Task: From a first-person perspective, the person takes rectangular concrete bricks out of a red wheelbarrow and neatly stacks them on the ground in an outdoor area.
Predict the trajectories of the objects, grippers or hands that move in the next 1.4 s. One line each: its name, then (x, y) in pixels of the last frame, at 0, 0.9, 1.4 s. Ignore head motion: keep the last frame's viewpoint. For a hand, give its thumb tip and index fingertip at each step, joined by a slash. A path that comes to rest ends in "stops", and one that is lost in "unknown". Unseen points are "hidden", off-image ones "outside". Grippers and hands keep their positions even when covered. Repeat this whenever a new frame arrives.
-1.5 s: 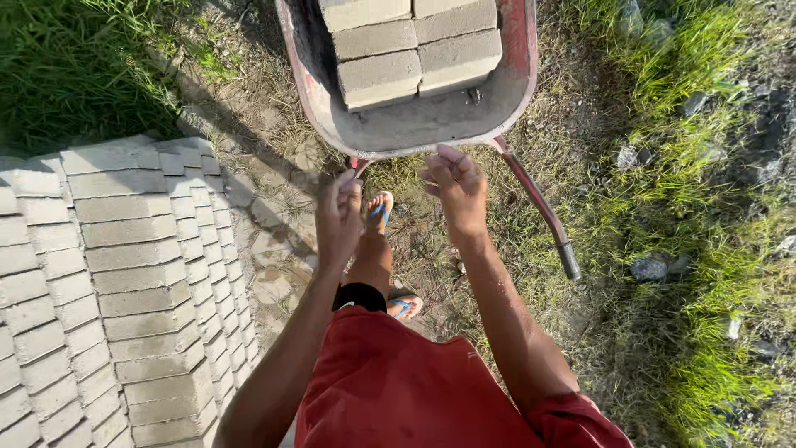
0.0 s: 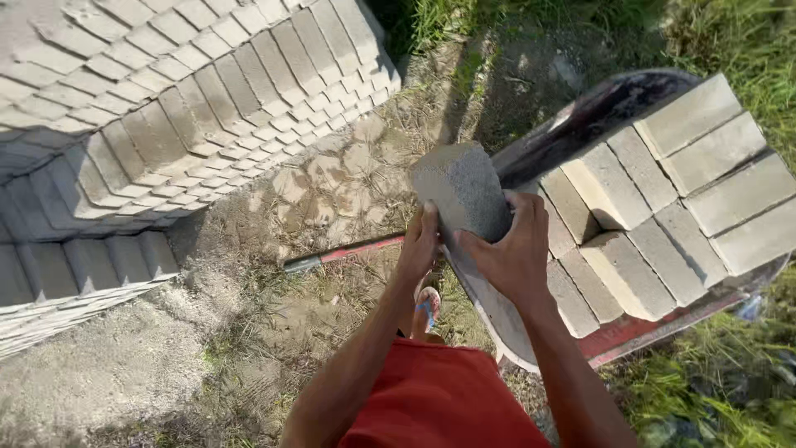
gray rectangular concrete brick: (461, 197) outside outside
left hand: (429, 203)/(434, 197) outside outside
right hand: (465, 226)/(506, 191) outside outside

